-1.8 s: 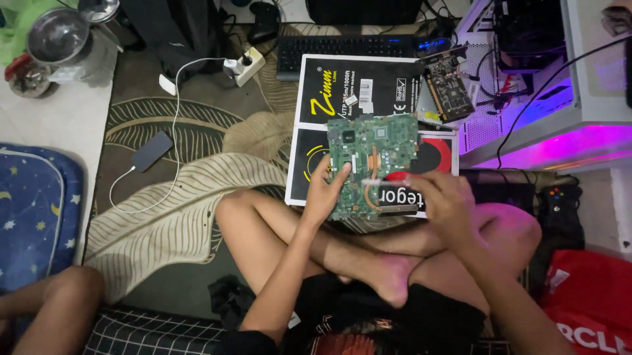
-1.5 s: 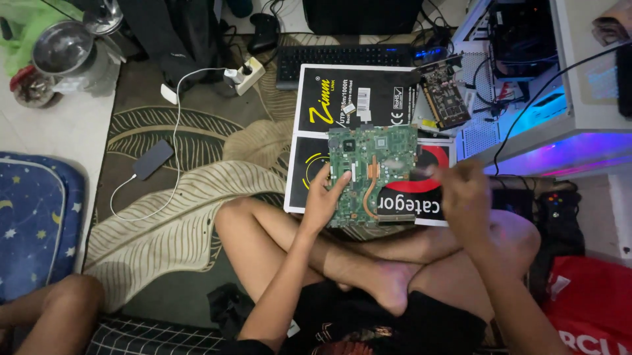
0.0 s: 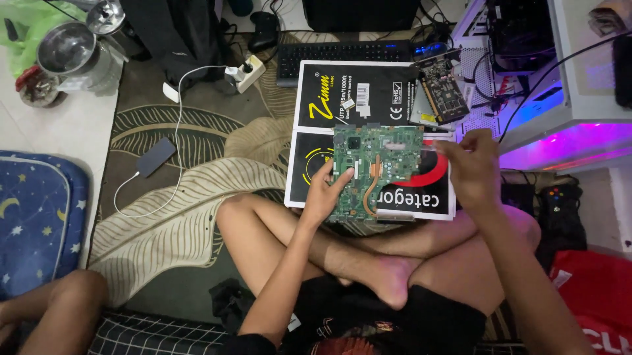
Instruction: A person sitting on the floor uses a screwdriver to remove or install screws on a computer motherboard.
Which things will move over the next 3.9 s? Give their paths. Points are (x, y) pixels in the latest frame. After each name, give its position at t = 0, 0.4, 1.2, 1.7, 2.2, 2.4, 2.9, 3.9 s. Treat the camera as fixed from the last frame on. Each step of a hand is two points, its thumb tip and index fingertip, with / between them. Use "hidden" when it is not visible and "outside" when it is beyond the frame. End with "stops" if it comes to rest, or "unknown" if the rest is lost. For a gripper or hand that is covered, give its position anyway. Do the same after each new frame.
toothbrush with red and white bristles: (420, 147) (392, 173) (389, 164) (378, 176) (367, 198) (362, 173) (364, 172) (415, 163)
left hand: (354, 172)/(352, 158) (357, 171)/(352, 156) (341, 164)/(352, 161) (338, 162)/(343, 157) (335, 161)/(343, 154) (336, 161)/(343, 154) (338, 162)/(349, 162) (346, 162)/(354, 173)
right hand: (438, 146)/(453, 148) (416, 173)/(407, 169) (397, 162)/(418, 169) (380, 194)/(382, 184) (367, 219)/(369, 199) (366, 189)/(366, 172) (371, 192)/(371, 171) (433, 168)/(426, 170)

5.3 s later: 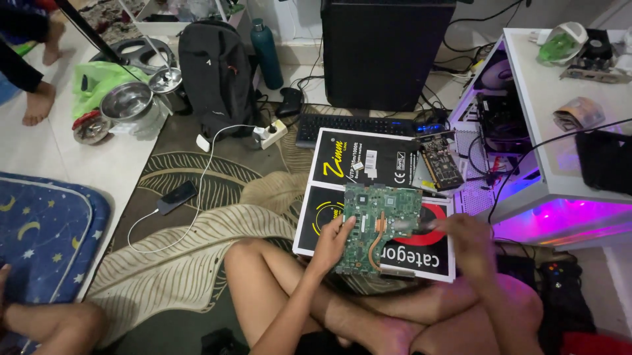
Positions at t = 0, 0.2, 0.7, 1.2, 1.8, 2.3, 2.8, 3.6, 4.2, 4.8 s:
green motherboard with copper heat pipe: (380, 228) (380, 227) (382, 228) (381, 228) (381, 228) (378, 228) (370, 201) (341, 190) (367, 206) (386, 220)
toothbrush with red and white bristles: (423, 226) (417, 233) (406, 227) (396, 207) (387, 210) (439, 203) (448, 201) (440, 200) (446, 202) (455, 204)
left hand: (352, 221)/(360, 220) (354, 221)/(362, 220) (354, 221)/(362, 223) (355, 223)/(363, 219) (354, 223)/(361, 219) (364, 226)/(363, 222) (352, 233)/(333, 209) (313, 224)/(309, 207) (342, 228)/(345, 218) (356, 237)/(360, 227)
right hand: (443, 227)/(434, 226) (434, 230)/(427, 230) (421, 219)/(424, 225) (408, 207)/(410, 210) (404, 210)/(401, 212) (443, 219)/(438, 213) (449, 220)/(443, 213) (444, 219)/(439, 216) (452, 220)/(445, 215) (457, 222)/(450, 215)

